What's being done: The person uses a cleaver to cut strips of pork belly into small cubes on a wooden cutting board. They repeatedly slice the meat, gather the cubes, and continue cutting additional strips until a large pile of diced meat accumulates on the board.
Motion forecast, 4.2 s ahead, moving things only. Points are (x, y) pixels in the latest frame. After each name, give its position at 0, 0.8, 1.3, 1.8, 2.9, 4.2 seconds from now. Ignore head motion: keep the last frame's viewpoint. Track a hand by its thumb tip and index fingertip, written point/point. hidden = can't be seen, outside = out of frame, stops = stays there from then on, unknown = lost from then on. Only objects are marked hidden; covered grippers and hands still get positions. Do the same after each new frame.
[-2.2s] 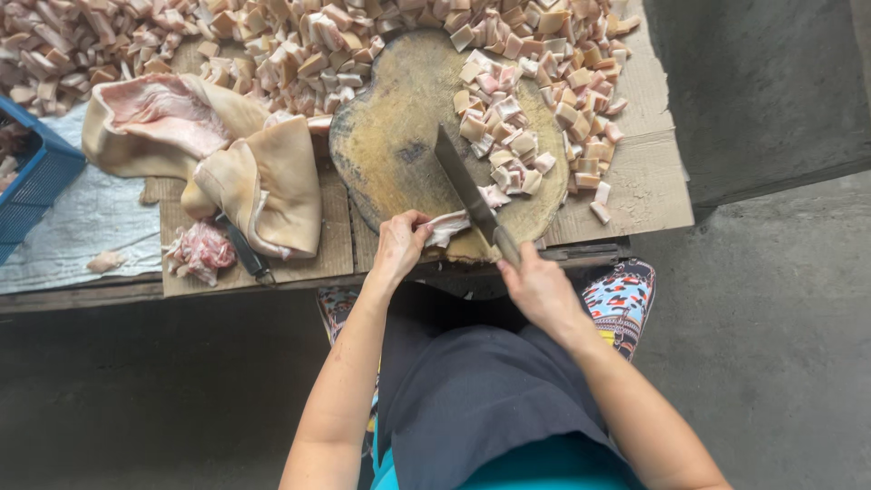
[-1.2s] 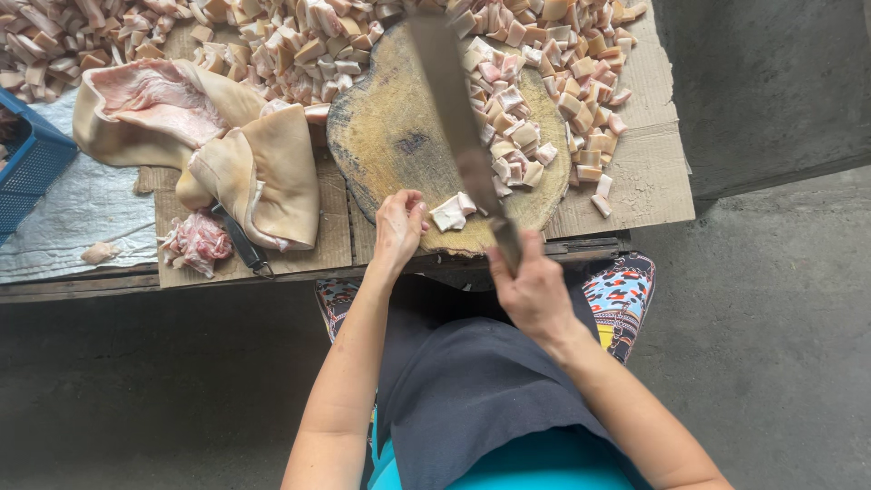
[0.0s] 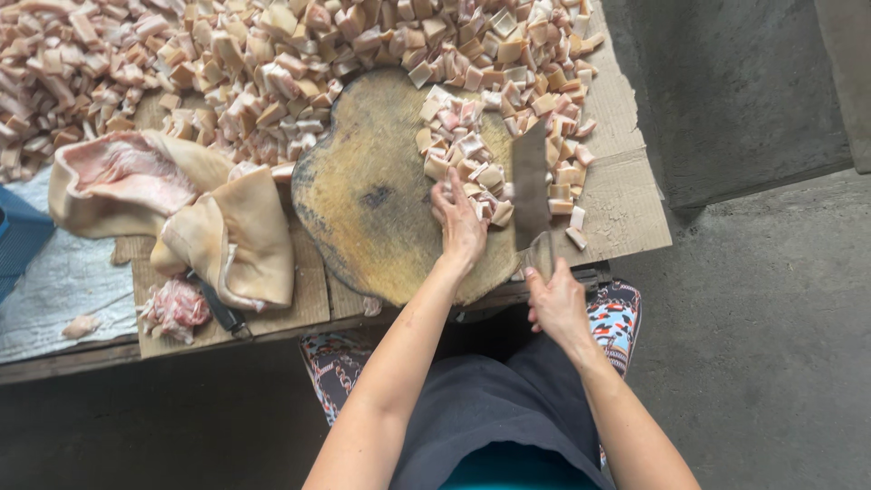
cleaver with wooden handle: (532, 197) outside outside (527, 121) (468, 224) (478, 208)
bunch of diced pork cubes: (465, 152) outside outside hidden hidden hidden
large pork belly slab: (234, 241) (234, 241) (234, 241) (234, 241) (234, 241) (136, 221)
left hand: (484, 215)/(448, 166) outside outside outside (231, 49)/(161, 0) (140, 214)/(132, 200)
right hand: (527, 268)/(539, 276) (498, 61)/(507, 68) (531, 87)/(545, 81) (526, 200)/(528, 202) (494, 299)/(514, 293) (501, 278)/(521, 263)

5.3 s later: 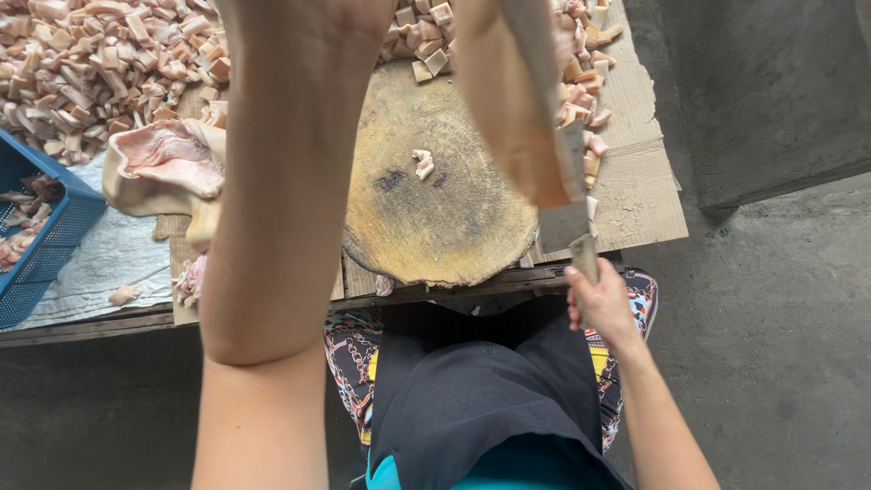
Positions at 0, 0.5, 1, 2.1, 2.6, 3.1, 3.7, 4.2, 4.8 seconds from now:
cleaver with wooden handle: (566, 204) (661, 188) (506, 221) (522, 215) (525, 216) (525, 215) (508, 219) (513, 147) (482, 57)
large pork belly slab: (506, 88) (469, 186) (467, 183) (463, 182) (468, 182) (469, 182) (470, 185) (471, 196) (465, 187)
left hand: outside (350, 238)/(348, 225) (364, 201)/(358, 181) (372, 156)/(369, 164) (370, 203)/(364, 191) (364, 219)/(360, 214) (380, 190)/(370, 207) (379, 174)/(365, 175) (395, 172)/(393, 170)
right hand: (568, 268)/(574, 272) (637, 266)/(643, 275) (532, 295)/(552, 285) (536, 286)/(555, 290) (538, 287)/(559, 294) (538, 287)/(559, 293) (545, 292)/(565, 282) (526, 237)/(539, 236) (494, 157)/(507, 157)

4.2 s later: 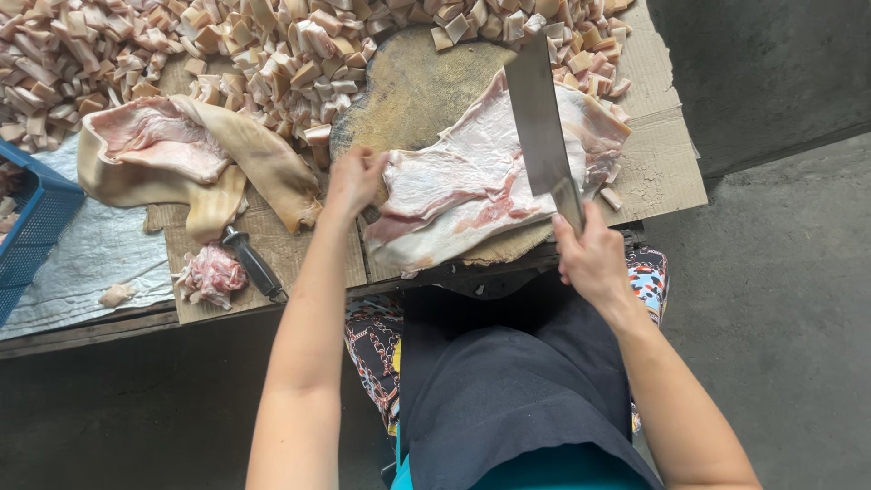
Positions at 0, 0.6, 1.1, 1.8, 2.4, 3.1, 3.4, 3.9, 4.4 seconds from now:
cleaver with wooden handle: (540, 125) (514, 26) (494, 92) (495, 125) (497, 129) (496, 179) (491, 136) (500, 172) (506, 177)
large pork belly slab: (490, 177) (485, 169) (485, 153) (486, 163) (482, 166) (487, 169) (485, 156) (550, 132) (550, 132)
pointed half of pork slab: hidden hidden hidden hidden hidden hidden hidden (385, 185) (322, 208)
left hand: (388, 156)/(371, 156) (405, 153)/(401, 150) (400, 155)/(397, 151) (394, 151)/(392, 148) (379, 151)/(381, 149) (379, 140)/(378, 139) (380, 142)/(378, 140) (309, 173)/(310, 174) (274, 188)/(278, 172)
right hand: (556, 220)/(566, 218) (527, 137)/(537, 136) (502, 161)/(524, 155) (510, 197)/(529, 200) (508, 205)/(530, 205) (508, 253)/(531, 248) (505, 210)/(525, 216) (517, 247)/(537, 249) (523, 249)/(543, 251)

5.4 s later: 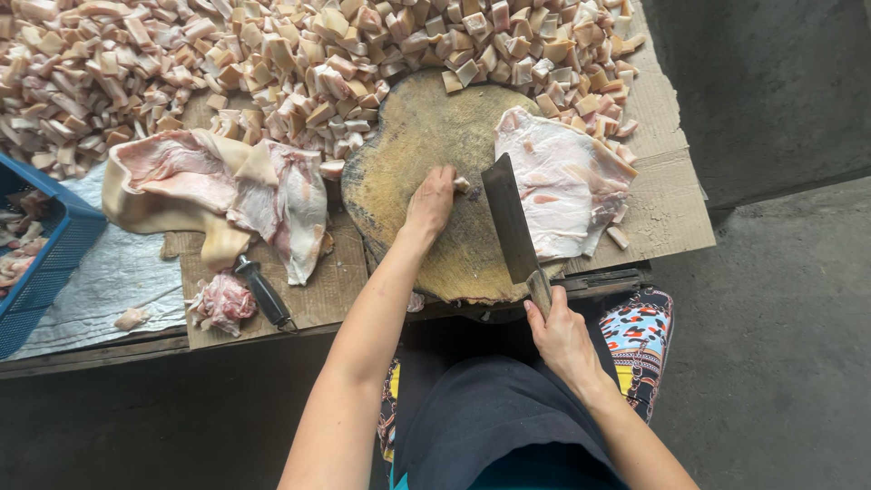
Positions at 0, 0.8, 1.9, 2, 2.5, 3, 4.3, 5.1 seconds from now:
cleaver with wooden handle: (512, 225) (585, 203) (508, 203) (510, 203) (514, 197) (514, 208) (448, 270) (506, 225)
large pork belly slab: (565, 181) (565, 181) (455, 195) (454, 198) (452, 193) stops
left hand: (455, 174)/(456, 172) (476, 155)/(467, 165) (417, 239)/(407, 227) (415, 242)/(409, 233) (424, 249)/(421, 248) (411, 259)/(402, 245) (359, 297)/(355, 294) (282, 255)/(282, 247)
right hand: (527, 300)/(546, 297) (578, 293)/(589, 288) (530, 278)/(549, 263) (532, 278)/(552, 263) (535, 270)/(554, 266) (533, 280)/(543, 274) (484, 345)/(492, 340) (522, 303)/(542, 299)

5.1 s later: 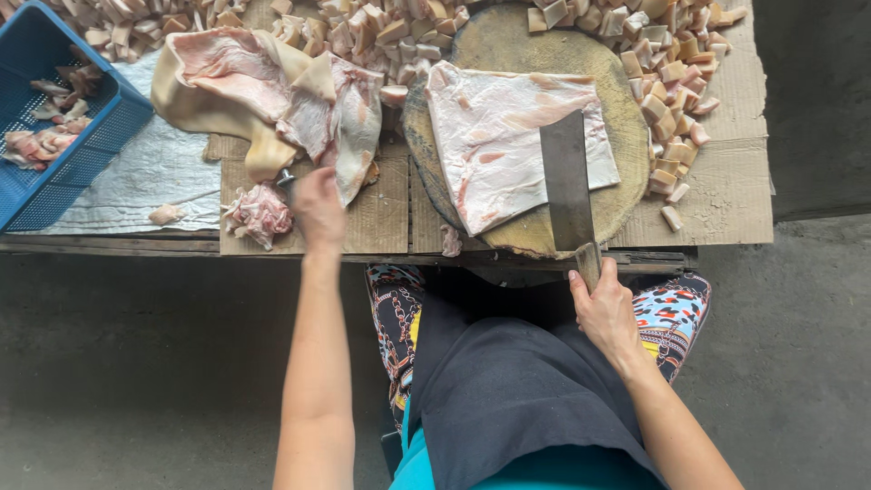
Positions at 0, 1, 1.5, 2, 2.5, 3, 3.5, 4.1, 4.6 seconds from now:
cleaver with wooden handle: (569, 188) (491, 200) (479, 212) (463, 189) (437, 149) (532, 159) (465, 207) (416, 137) (405, 104)
tiny pork fat trimming: hidden hidden hidden hidden hidden hidden hidden (423, 200) (377, 214)
left hand: (330, 180)/(331, 172) (452, 189)/(448, 194) (445, 192)/(438, 200) (441, 189)/(433, 196) (425, 185)/(422, 185) (448, 179)/(439, 174) (433, 189)/(429, 189) (418, 203)/(413, 206) (369, 215)/(368, 213)
right hand: (570, 271)/(590, 271) (488, 283)/(494, 286) (491, 295)/(502, 289) (489, 272)/(506, 264) (468, 229)/(486, 219) (541, 259)/(551, 251) (502, 290)/(516, 280) (450, 212)/(470, 200) (435, 182)/(451, 165)

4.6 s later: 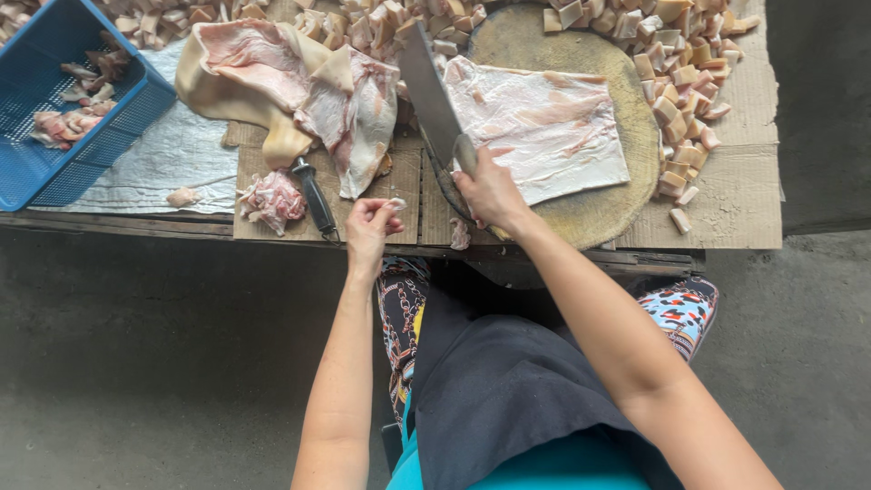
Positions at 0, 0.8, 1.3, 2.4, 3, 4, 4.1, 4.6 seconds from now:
cleaver with wooden handle: (431, 98) (646, 183) (653, 195) (714, 270) (772, 245) (582, 198) (591, 209) (613, 194)
large pork belly slab: (533, 129) (533, 129) (541, 137) (527, 172) (701, 86) (576, 137) (580, 138) (574, 134)
left hand: (389, 206)/(387, 205) (327, 173)/(321, 157) (488, 161)/(457, 142) (551, 129)/(540, 105) (596, 65)/(587, 40) (505, 175)/(499, 178) (508, 170)/(505, 167) (521, 179)/(517, 176)
right hand: (456, 175)/(471, 160) (624, 263)/(640, 272) (621, 264)/(628, 273) (675, 329)/(670, 333) (715, 315)/(713, 323) (585, 277)/(587, 280) (596, 283)/(589, 283) (603, 264)/(597, 268)

